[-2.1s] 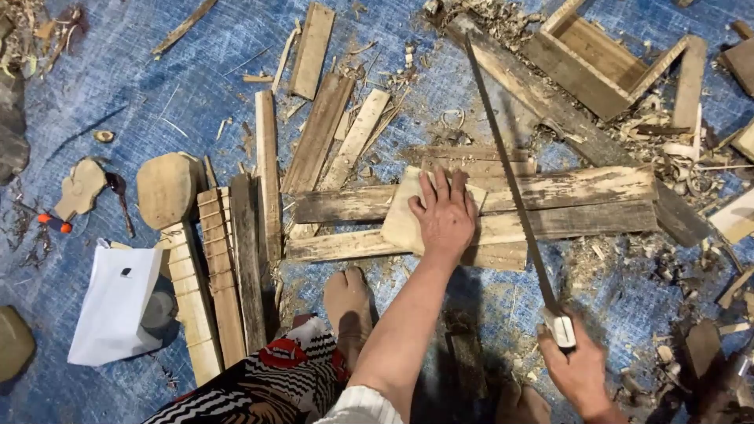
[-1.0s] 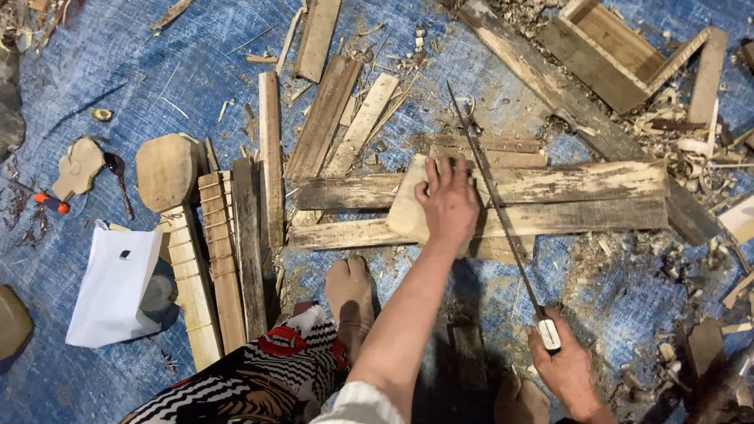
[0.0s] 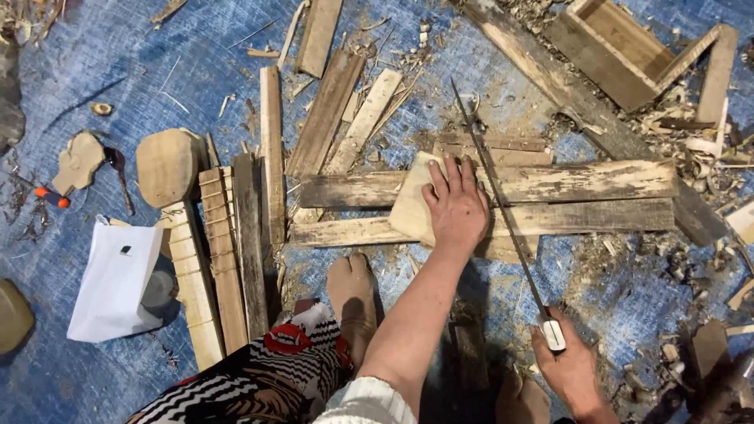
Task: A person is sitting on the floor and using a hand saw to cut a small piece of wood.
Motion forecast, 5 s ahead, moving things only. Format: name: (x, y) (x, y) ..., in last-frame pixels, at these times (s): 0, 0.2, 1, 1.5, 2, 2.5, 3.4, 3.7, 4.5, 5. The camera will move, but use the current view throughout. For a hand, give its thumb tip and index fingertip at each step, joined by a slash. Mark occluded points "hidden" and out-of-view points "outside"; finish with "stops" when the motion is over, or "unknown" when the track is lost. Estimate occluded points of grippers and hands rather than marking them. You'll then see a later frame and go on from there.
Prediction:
hand saw with white handle: (507, 218) (505, 219) (504, 213) (500, 204) (498, 206) (507, 214) (512, 231) (507, 222) (501, 211) (504, 210)
right hand: (542, 338)/(552, 311) (544, 340)/(554, 311) (537, 334)/(549, 308) (536, 320)/(547, 294) (534, 328)/(547, 302) (542, 336)/(553, 308) (544, 357)/(554, 329) (540, 345)/(555, 318) (540, 336)/(550, 310) (535, 332)/(549, 305)

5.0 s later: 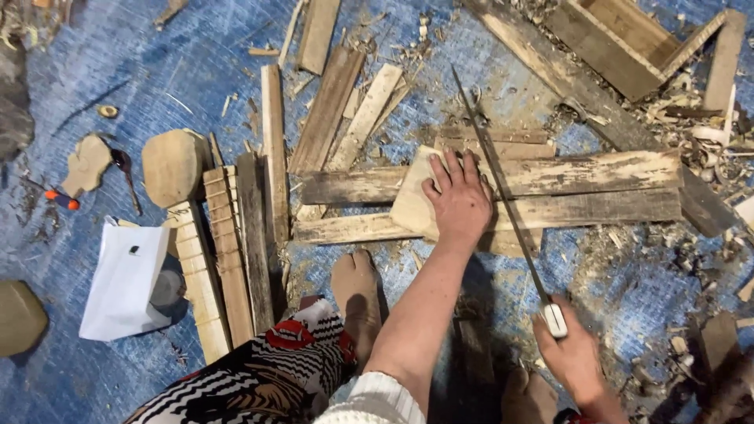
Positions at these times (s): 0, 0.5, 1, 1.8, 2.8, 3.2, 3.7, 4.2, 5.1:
hand saw with white handle: (505, 203) (504, 202) (500, 195) (499, 192) (504, 201) (504, 201) (505, 204) (497, 188) (517, 222)
right hand: (539, 324)/(554, 297) (539, 321)/(553, 295) (537, 314)/(551, 289) (538, 313)/(551, 287) (537, 321)/(550, 297) (538, 321)/(549, 295) (537, 324)/(552, 296) (534, 311)/(549, 285) (551, 345)/(562, 318)

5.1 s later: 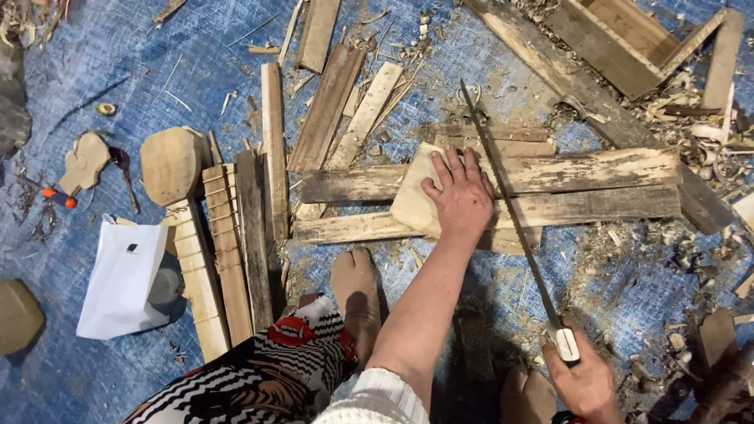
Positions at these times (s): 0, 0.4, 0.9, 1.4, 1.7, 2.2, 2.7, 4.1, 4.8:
hand saw with white handle: (516, 224) (506, 210) (509, 219) (504, 211) (509, 209) (504, 201) (496, 192) (515, 218) (547, 216)
left hand: (484, 180)/(465, 152) (484, 183)/(465, 154) (480, 180)/(462, 150) (480, 181)/(461, 155) (482, 178)/(461, 151) (481, 178)/(461, 150) (482, 179)/(462, 150) (482, 178)/(462, 151) (481, 222)/(496, 155)
right hand: (550, 347)/(561, 320) (545, 335)/(558, 310) (545, 342)/(557, 312) (542, 333)/(553, 304) (544, 332)/(552, 305) (542, 329)/(551, 305) (536, 313)/(547, 286) (548, 347)/(561, 320) (558, 353)/(573, 328)

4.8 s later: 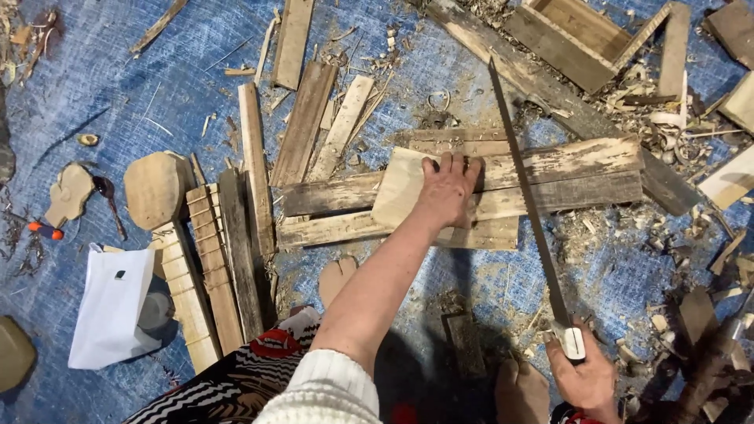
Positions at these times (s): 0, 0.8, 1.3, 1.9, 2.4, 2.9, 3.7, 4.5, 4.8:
hand saw with white handle: (531, 212) (492, 219) (490, 222) (482, 203) (485, 204) (480, 193) (470, 173) (471, 177) (472, 181)
left hand: (468, 223)/(475, 157) (464, 206)/(450, 163) (456, 225)/(448, 164) (448, 212)/(448, 160) (450, 212)/(449, 160) (445, 201)/(446, 161) stops
right hand: (554, 346)/(567, 320) (530, 346)/(541, 316) (526, 343)/(536, 310) (519, 315)/(531, 287) (519, 309)/(534, 285) (515, 303)/(530, 278) (508, 283)/(522, 258) (506, 288)/(520, 265) (506, 289)/(518, 265)

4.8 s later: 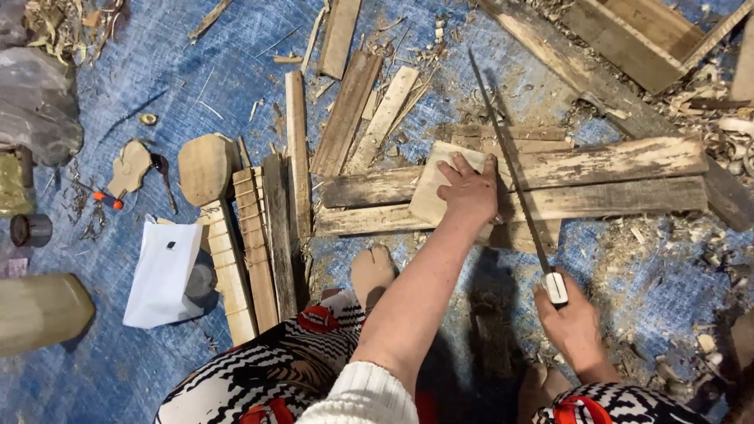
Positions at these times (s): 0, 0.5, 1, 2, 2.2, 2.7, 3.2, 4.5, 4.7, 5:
hand saw with white handle: (514, 179) (506, 172) (507, 162) (522, 187) (513, 172) (521, 189) (515, 183) (511, 167) (520, 189) (515, 176)
left hand: (485, 197)/(488, 158) (485, 199)/(488, 160) (487, 192)/(492, 159) (485, 190)/(491, 155) (486, 189)/(493, 156) (484, 191)/(491, 155) (480, 193)/(487, 155) (487, 197)/(494, 158) (484, 196)/(493, 155) (493, 214)/(491, 157)

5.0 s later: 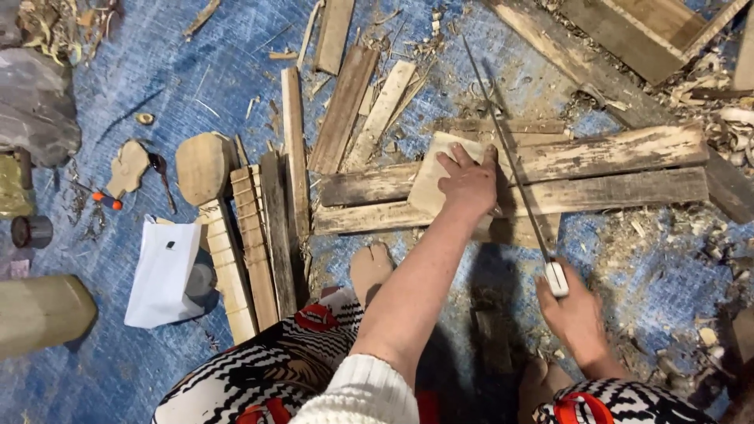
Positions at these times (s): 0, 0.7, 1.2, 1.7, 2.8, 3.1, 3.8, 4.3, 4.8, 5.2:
hand saw with white handle: (510, 168) (502, 151) (511, 170) (513, 166) (501, 161) (500, 147) (520, 173) (510, 173) (505, 152) (505, 154)
right hand: (538, 283)/(554, 264) (541, 294)/(560, 277) (534, 286)/(552, 267) (542, 285)/(561, 262) (533, 275)/(549, 256) (532, 270)/(546, 252) (547, 290)/(562, 266) (534, 286)/(552, 267) (534, 266)/(547, 246) (544, 278)/(557, 257)

